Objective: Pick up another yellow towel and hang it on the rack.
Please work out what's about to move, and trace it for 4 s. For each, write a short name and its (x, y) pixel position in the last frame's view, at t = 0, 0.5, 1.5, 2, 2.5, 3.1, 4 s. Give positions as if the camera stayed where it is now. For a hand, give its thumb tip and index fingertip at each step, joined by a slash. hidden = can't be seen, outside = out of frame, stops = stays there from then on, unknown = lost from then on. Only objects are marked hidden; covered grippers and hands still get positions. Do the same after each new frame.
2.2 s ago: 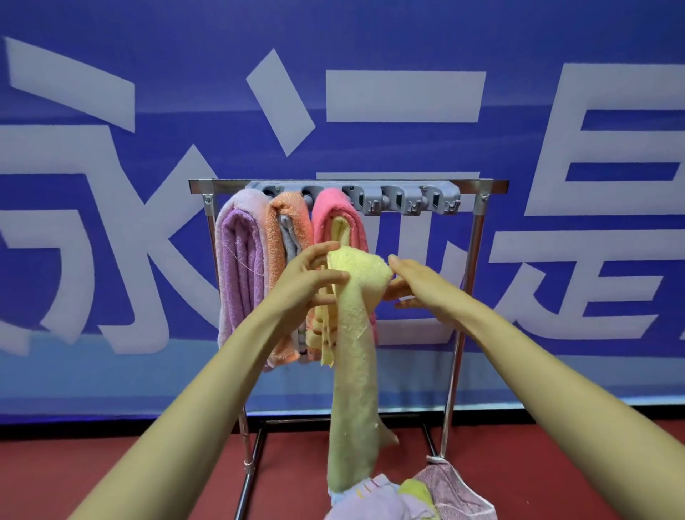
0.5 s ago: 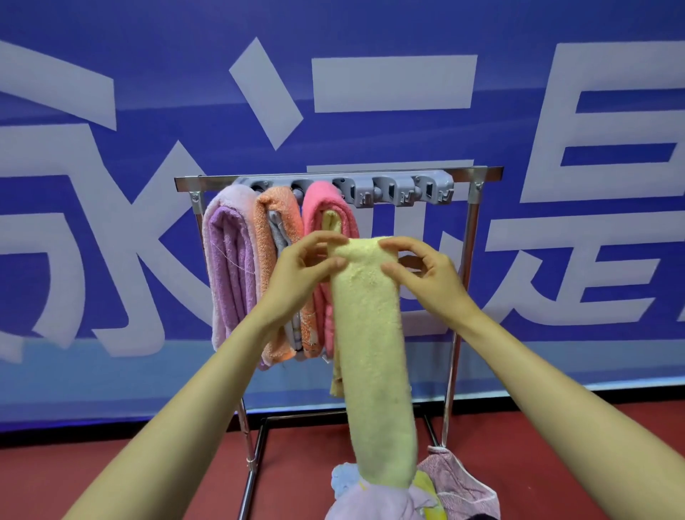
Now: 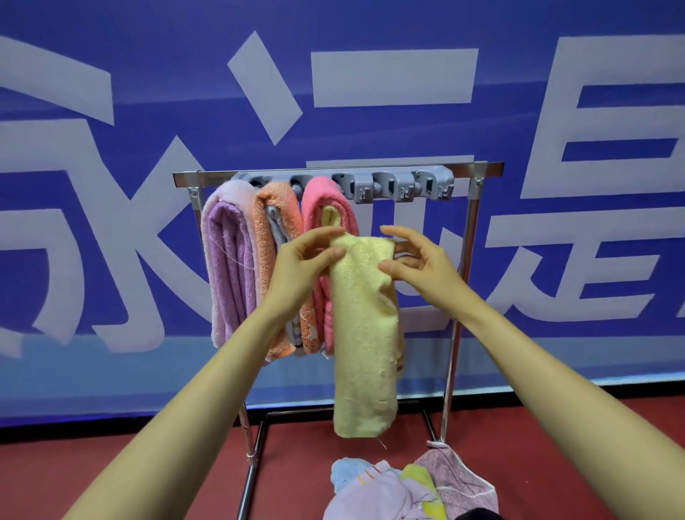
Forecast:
yellow towel with stripes: (365, 332) (347, 329) (375, 326) (440, 295) (374, 259) (383, 265) (378, 268)
left hand: (344, 251)/(346, 230) (344, 257)/(341, 212) (387, 245)/(394, 234) (408, 200)/(420, 191) (357, 194)/(365, 190) (349, 180)/(354, 179) (365, 219)/(358, 212)
right hand: (380, 264)/(379, 231) (375, 261)/(371, 243) (409, 231)/(405, 237) (433, 200)/(426, 197) (385, 191)/(376, 184) (383, 189)/(379, 184) (393, 240)/(395, 233)

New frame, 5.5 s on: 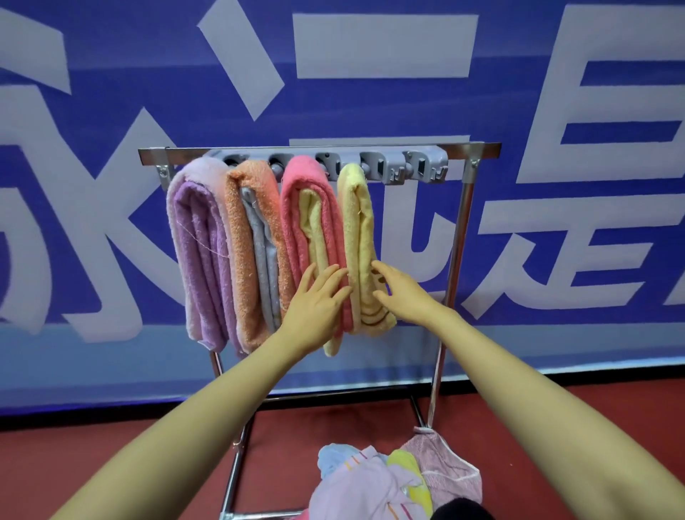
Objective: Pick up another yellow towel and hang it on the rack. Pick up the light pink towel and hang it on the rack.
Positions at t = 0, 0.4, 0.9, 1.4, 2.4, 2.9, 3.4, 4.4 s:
light pink towel with stripes: (362, 490) (362, 490) (362, 490) (358, 481) (330, 445) (326, 417) (328, 440) (324, 420)
left hand: (323, 327)/(339, 300) (321, 412)/(333, 396) (339, 505)/(342, 479) outside/(353, 508) (327, 428)/(327, 427) (312, 406)/(315, 402) (337, 442)/(339, 435) (327, 408)/(329, 409)
right hand: (375, 291)/(370, 262) (395, 399)/(385, 369) (390, 506)/(391, 486) (386, 482)/(389, 478) (339, 439)/(339, 421) (332, 436)/(336, 431) (336, 432)/(333, 435) (337, 429)/(340, 422)

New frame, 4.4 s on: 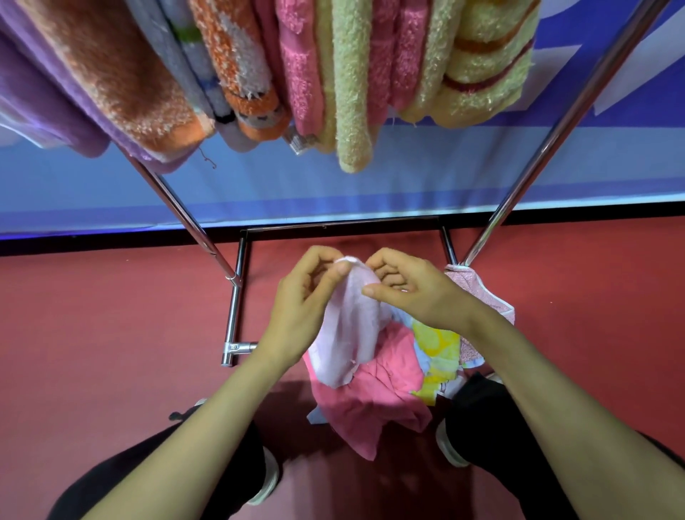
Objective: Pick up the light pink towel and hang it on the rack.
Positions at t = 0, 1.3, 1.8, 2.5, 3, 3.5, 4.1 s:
light pink towel with stripes: (347, 319) (341, 298) (343, 313) (350, 313) (330, 292) (345, 323) (344, 297)
left hand: (345, 264)/(349, 265) (279, 246)/(286, 240) (329, 270)/(329, 274) (347, 270)/(355, 268) (273, 236)/(283, 234) (340, 281)/(356, 283) (294, 256)/(293, 249)
right hand: (362, 292)/(367, 283) (400, 275)/(402, 274) (379, 291)/(362, 278) (356, 277)/(362, 274) (386, 263)/(387, 241) (363, 317)/(347, 263) (399, 256)/(398, 255)

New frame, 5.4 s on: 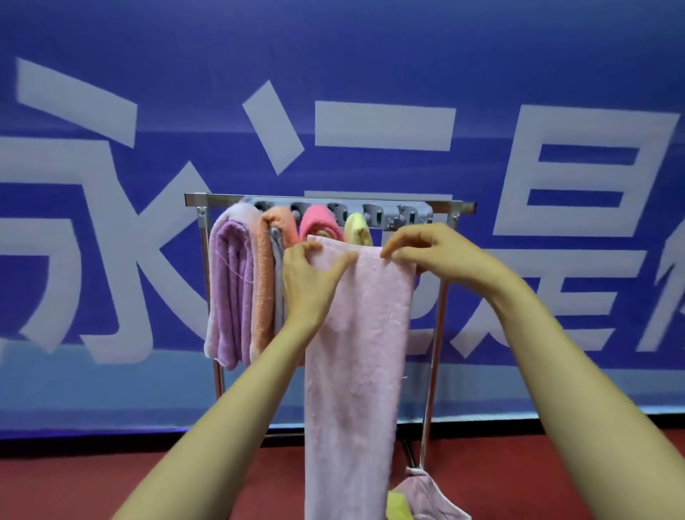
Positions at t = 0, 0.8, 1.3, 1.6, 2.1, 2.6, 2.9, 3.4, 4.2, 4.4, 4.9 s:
light pink towel with stripes: (356, 370) (348, 337) (351, 356) (352, 367) (355, 365) (358, 362) (345, 352) (359, 344) (355, 368) (353, 367) (349, 350)
left hand: (352, 253)/(319, 242) (339, 264)/(344, 255) (337, 263)/(325, 254) (346, 275)/(335, 265) (354, 352)/(344, 336) (346, 350)/(334, 340) (346, 300)/(336, 288) (349, 353)/(341, 352) (340, 363)/(340, 359) (328, 359)/(330, 357) (322, 357)/(329, 354)
right hand: (395, 253)/(378, 257) (348, 249)/(356, 246) (368, 267)/(368, 260) (363, 278)/(358, 270) (359, 259)/(354, 255) (382, 235)/(382, 235) (397, 252)/(398, 252) (366, 232)/(361, 228) (364, 242)/(358, 238) (366, 241)/(361, 239) (361, 239)/(357, 238)

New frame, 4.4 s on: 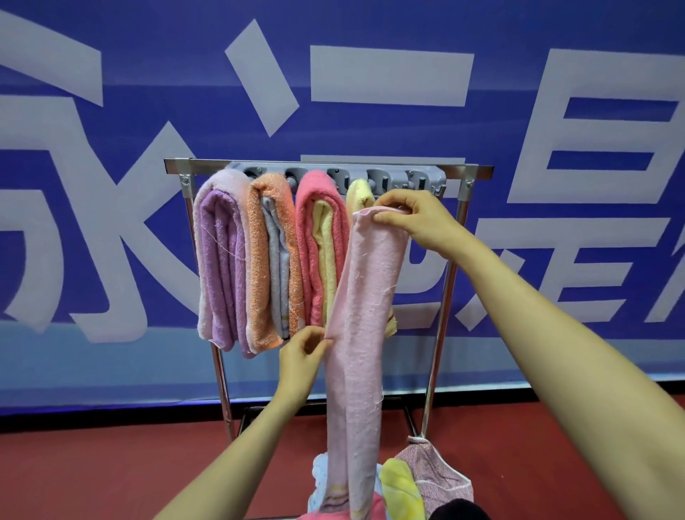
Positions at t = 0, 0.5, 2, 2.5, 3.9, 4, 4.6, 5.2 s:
light pink towel with stripes: (359, 354) (353, 335) (360, 359) (355, 359) (347, 345) (349, 350) (375, 322) (388, 319)
left hand: (330, 342)/(332, 340) (324, 340)/(331, 337) (358, 285)/(362, 253) (361, 277)/(354, 243) (350, 263)/(351, 251) (354, 261)/(357, 252) (379, 250)/(377, 238) (393, 249)/(404, 242)
right hand: (373, 213)/(367, 210) (366, 210)/(362, 210) (384, 261)/(385, 264) (384, 260)/(393, 248) (361, 270)/(389, 267) (356, 269)/(390, 268) (390, 244)/(382, 249) (402, 227)/(396, 223)

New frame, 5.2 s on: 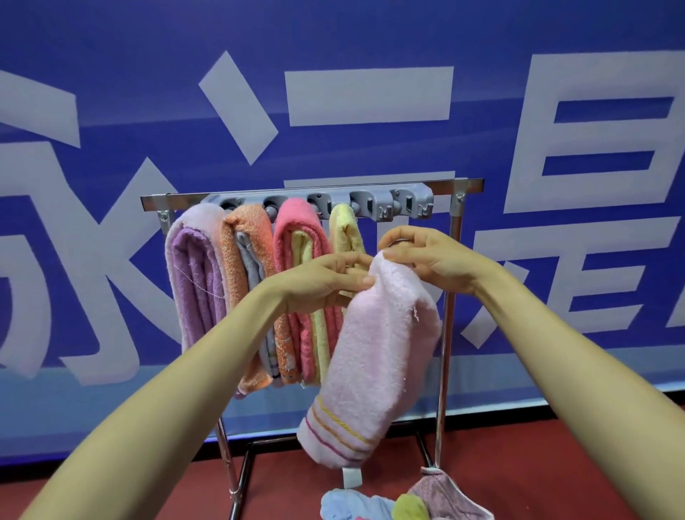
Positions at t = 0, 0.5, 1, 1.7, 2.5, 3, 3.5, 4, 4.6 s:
light pink towel with stripes: (375, 359) (368, 335) (351, 273) (340, 287) (344, 290) (347, 275) (354, 280) (350, 276) (366, 274)
left hand: (375, 281)/(388, 272) (370, 260)/(375, 245) (331, 192)/(339, 188) (326, 199)/(329, 192) (325, 215)/(328, 200) (373, 252)/(338, 221) (365, 301)/(344, 259) (366, 326)/(346, 292) (386, 289)/(355, 281)
right hand: (383, 256)/(377, 252) (392, 250)/(384, 252) (356, 190)/(356, 191) (355, 201)/(359, 191) (360, 212)/(363, 188) (370, 205)/(370, 180) (369, 214)/(372, 188) (353, 259)/(382, 234) (377, 272)/(403, 243)

